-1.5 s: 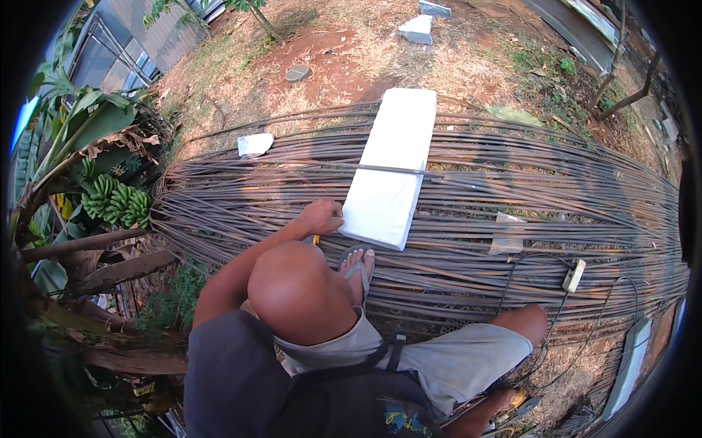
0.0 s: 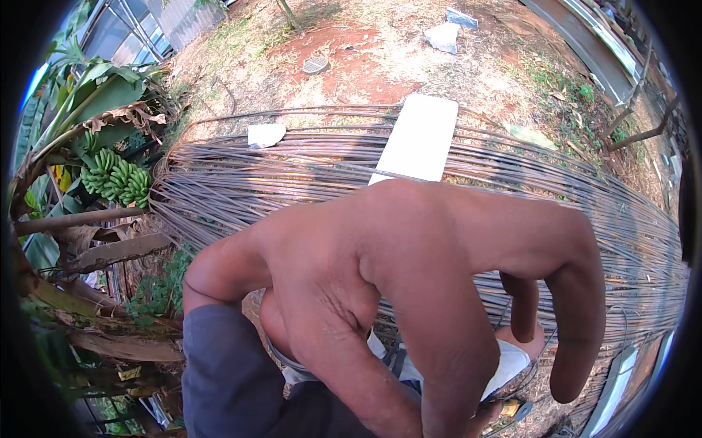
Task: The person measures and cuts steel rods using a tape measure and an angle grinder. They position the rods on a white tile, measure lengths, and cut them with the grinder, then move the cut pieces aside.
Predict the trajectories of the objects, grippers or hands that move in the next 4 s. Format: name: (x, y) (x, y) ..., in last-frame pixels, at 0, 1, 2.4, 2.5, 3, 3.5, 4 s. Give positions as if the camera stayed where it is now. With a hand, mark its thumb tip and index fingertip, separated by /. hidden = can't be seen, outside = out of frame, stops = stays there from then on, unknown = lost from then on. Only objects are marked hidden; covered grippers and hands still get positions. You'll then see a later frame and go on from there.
long ribbed steel rod: (404, 177) (438, 181) (476, 16) (492, 8) outside outside outside
left hand: (431, 435)/(468, 413) (365, 159)/(363, 149) (436, 23)/(427, 29) (465, 19)/(454, 24) (539, 12)/(527, 11) (376, 56)/(371, 58) (406, 37)/(397, 42)
right hand: (498, 386)/(491, 401) (502, 409)/(490, 422) (662, 289)/(654, 288) (664, 133)/(649, 151) unknown

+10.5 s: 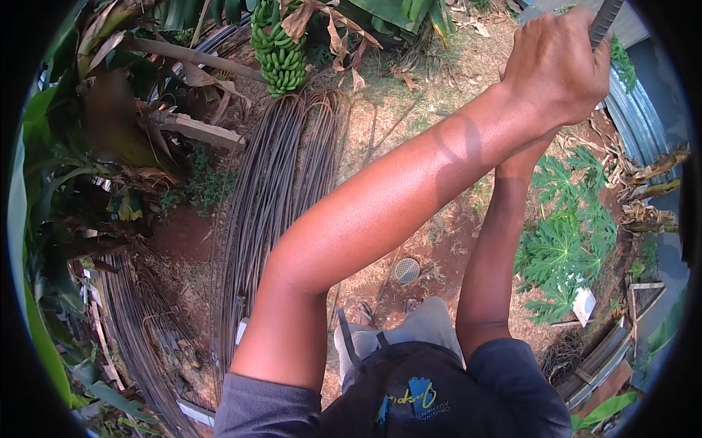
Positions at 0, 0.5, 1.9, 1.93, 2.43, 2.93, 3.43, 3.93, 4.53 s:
long ribbed steel rod: (603, 22) (660, 158) hidden hidden (486, 402) (492, 359) (505, 309) (496, 295) (496, 275)
left hand: (608, 52)/(589, 37) (631, 190)/(616, 160) (626, 371)/(630, 352) (613, 396)/(619, 378) outside/(559, 432) outside/(549, 431) unknown
right hand: (506, 80)/(516, 73) (469, 187)/(480, 177) (533, 272)/(547, 260) (536, 287)/(551, 274) (467, 354)/(482, 339) (462, 337)/(461, 333) (453, 324)/(451, 322) (451, 332)/(451, 330) (463, 335)/(462, 333)

